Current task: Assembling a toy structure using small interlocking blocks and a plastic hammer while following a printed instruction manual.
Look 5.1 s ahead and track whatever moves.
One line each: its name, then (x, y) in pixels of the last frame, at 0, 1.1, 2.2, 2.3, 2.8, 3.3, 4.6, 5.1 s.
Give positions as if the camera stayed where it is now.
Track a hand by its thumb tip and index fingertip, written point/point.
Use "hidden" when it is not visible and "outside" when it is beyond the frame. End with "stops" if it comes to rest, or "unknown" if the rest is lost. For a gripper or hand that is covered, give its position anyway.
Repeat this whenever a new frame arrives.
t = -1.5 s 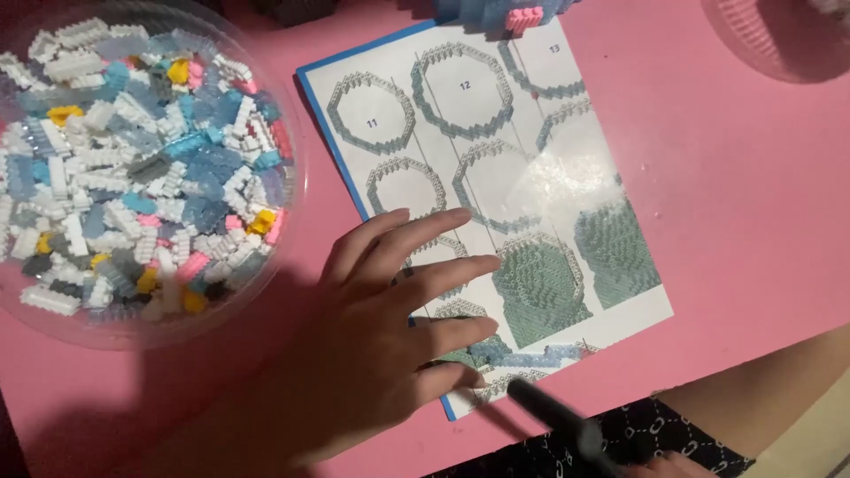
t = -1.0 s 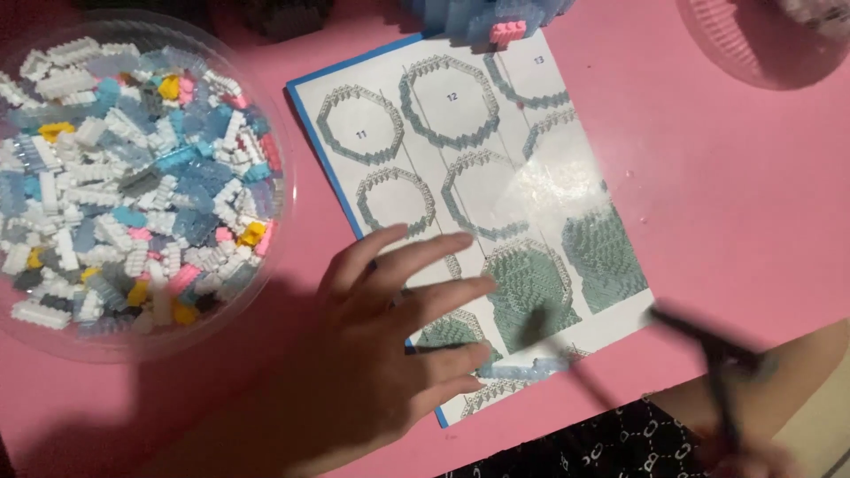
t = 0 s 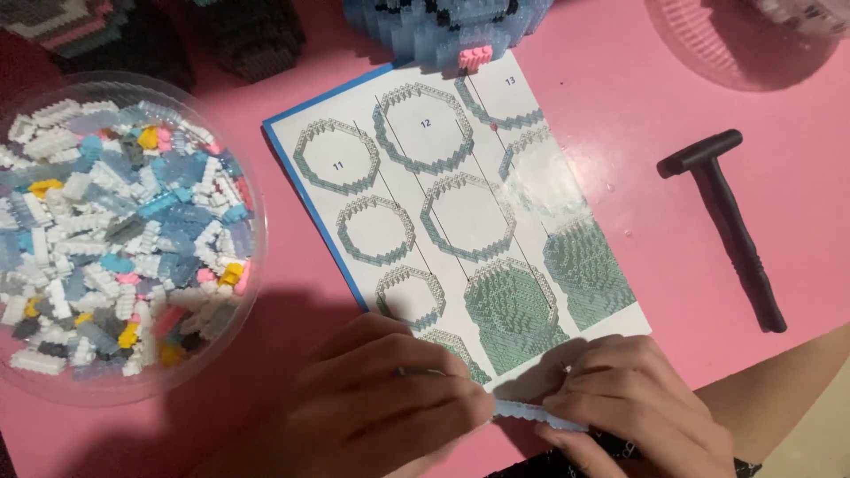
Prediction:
strip of translucent blue blocks: (521, 412) (517, 458) (510, 471) (511, 472) (496, 469) (498, 469) (509, 412) (507, 400)
left hand: (475, 422)/(487, 400) (512, 473)/(503, 459) (522, 466)/(504, 462) (522, 468)/(504, 459) (511, 473)/(510, 463) (519, 473)/(511, 450) (480, 415)/(469, 397) (480, 408)/(462, 383)
right hand: (527, 419)/(542, 401) (516, 453)/(542, 448) outside/(526, 454) outside/(523, 454) outside/(525, 454) outside/(543, 459) (563, 416)/(549, 380) (565, 401)/(546, 368)

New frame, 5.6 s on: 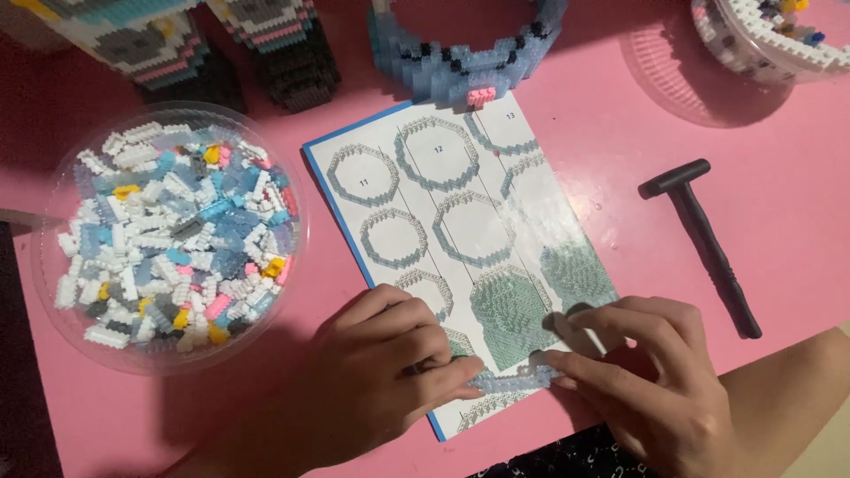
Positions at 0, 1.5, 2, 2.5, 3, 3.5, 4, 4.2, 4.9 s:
strip of translucent blue blocks: (510, 381) (486, 384) hidden hidden hidden (521, 355) (509, 361) (524, 360) (514, 362)
small translucent blue block: hidden hidden hidden hidden (481, 221) (588, 346) (580, 352) (568, 354) (569, 345)
left hand: (484, 385)/(477, 367) (502, 418)/(462, 398) (484, 425)/(479, 419) (467, 414)/(463, 426) (455, 378)/(445, 402) (482, 347)/(488, 350) (535, 412)/(530, 389) (515, 381)/(516, 357) (540, 420)/(529, 375)
right hand: (552, 380)/(550, 352) (511, 419)/(502, 364) (260, 288)/(255, 270) (240, 206)/(274, 212) (484, 233)/(511, 242) (612, 350)/(608, 344) (576, 352)/(590, 340) (572, 357)/(576, 342) (573, 360)/(587, 337)

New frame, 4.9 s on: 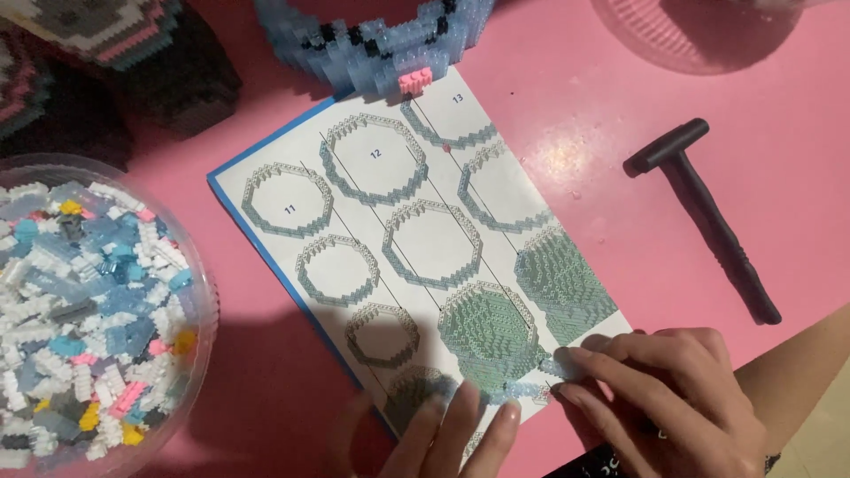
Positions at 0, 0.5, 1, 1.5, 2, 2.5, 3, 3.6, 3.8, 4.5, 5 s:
strip of translucent blue blocks: (491, 392) (489, 393) (483, 395) (482, 393) (482, 395) (481, 395) (481, 395) (481, 393) (467, 377) (437, 372) (432, 371)
small translucent blue block: (552, 366) (555, 376) (542, 387) (540, 383) (538, 384) (537, 385) (535, 386) (539, 388) (532, 385) (479, 409) (466, 404)
left hand: (527, 460)/(510, 406) (491, 424)/(503, 395) (495, 405)/(506, 384) (488, 411)/(509, 387) (492, 407)/(507, 387) (494, 405)/(506, 387) (470, 410)/(506, 384) (486, 403)/(509, 394) (486, 453)/(489, 383) (433, 444)/(448, 390) (421, 441)/(436, 386)
right hand: (558, 384)/(572, 356) (562, 376)/(568, 364) (559, 387)/(559, 375) (549, 381)/(549, 379) (552, 386)/(550, 380) (551, 390)/(548, 377) (546, 377)/(548, 374) (564, 380)/(558, 380) (528, 391)/(548, 383) (487, 427)/(488, 394) (475, 444)/(480, 385)

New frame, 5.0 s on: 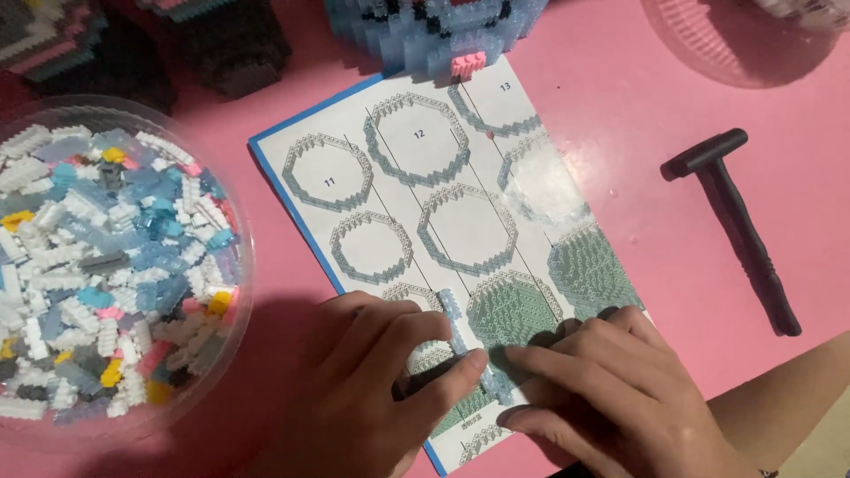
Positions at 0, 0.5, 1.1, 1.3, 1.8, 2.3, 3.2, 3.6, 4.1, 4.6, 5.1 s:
strip of translucent blue blocks: (471, 348) (470, 344) (470, 339) (468, 337) (464, 337) (463, 333) (463, 335) (462, 337) (459, 332) (458, 340) (512, 379)
small translucent blue block: (501, 384) (498, 388) (500, 386) (497, 385) (491, 381) (492, 380) (493, 380) (492, 382) (485, 376) hidden hidden
left hand: (467, 411)/(476, 362) (443, 367)/(478, 351) (457, 367)/(477, 350) (442, 366)/(475, 350) (450, 350)/(477, 348) (450, 352)/(476, 345) (448, 352)/(473, 348) (458, 354)/(475, 345) (456, 352)/(476, 345) (460, 361)/(474, 347) (509, 413)/(500, 376)
right hand: (508, 423)/(516, 366) (508, 413)/(497, 371) (504, 407)/(497, 367) (504, 409)/(498, 367) (496, 409)/(488, 360) (498, 416)/(489, 362) (494, 410)/(486, 363) (494, 411)/(487, 363) (517, 434)/(498, 360) (477, 399)/(491, 363) (550, 416)/(558, 357)

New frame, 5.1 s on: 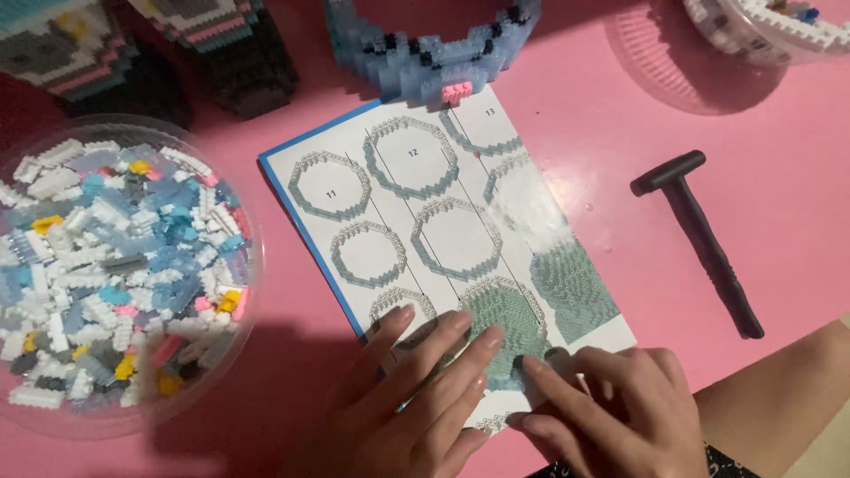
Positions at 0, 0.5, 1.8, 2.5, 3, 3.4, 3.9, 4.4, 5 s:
black plastic hammer: (701, 235) (701, 235) (744, 410) (695, 227) stops
strip of translucent blue blocks: (497, 380) (518, 375) (530, 370) (521, 388) (525, 389) (522, 416) (513, 423) (525, 445) (523, 465)
left hand: (494, 411)/(485, 375) (500, 456)/(491, 378) (472, 410)/(497, 374) (482, 401)/(467, 371) (496, 393)/(486, 386) (488, 411)/(487, 401) (496, 421)/(487, 405) (490, 440)/(490, 435) outside/(507, 441)
right hand: (533, 415)/(539, 359) (684, 328)/(721, 290) (651, 386)/(653, 418) (729, 258)/(738, 265) (559, 400)/(566, 342) (560, 431)/(567, 417) (559, 436)/(560, 415) (562, 444)/(567, 427) (534, 460)/(518, 443)

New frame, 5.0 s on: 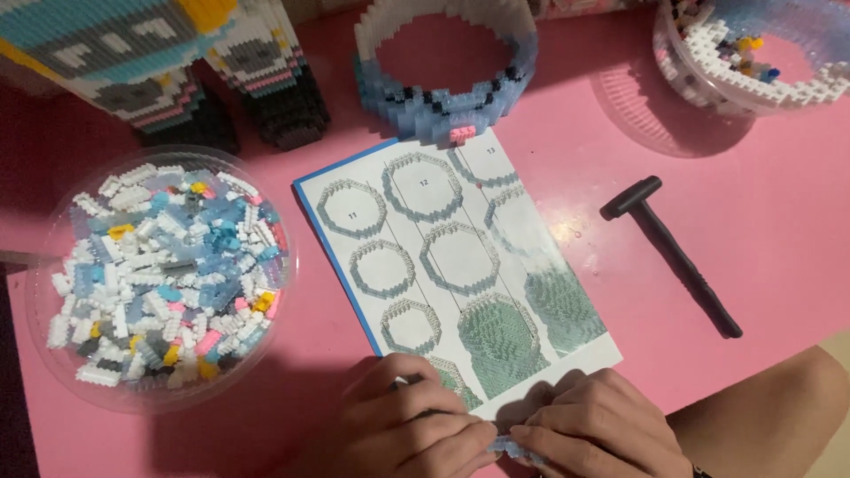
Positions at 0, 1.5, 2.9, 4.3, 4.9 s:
strip of translucent blue blocks: (507, 446) (523, 394) hidden hidden (508, 396)
left hand: (495, 465)/(494, 424) (455, 408)/(471, 394) (480, 418)/(516, 384) (450, 473)/(435, 396) (518, 449)/(490, 437)
right hand: (517, 443)/(506, 432) (575, 391)/(575, 385) unknown

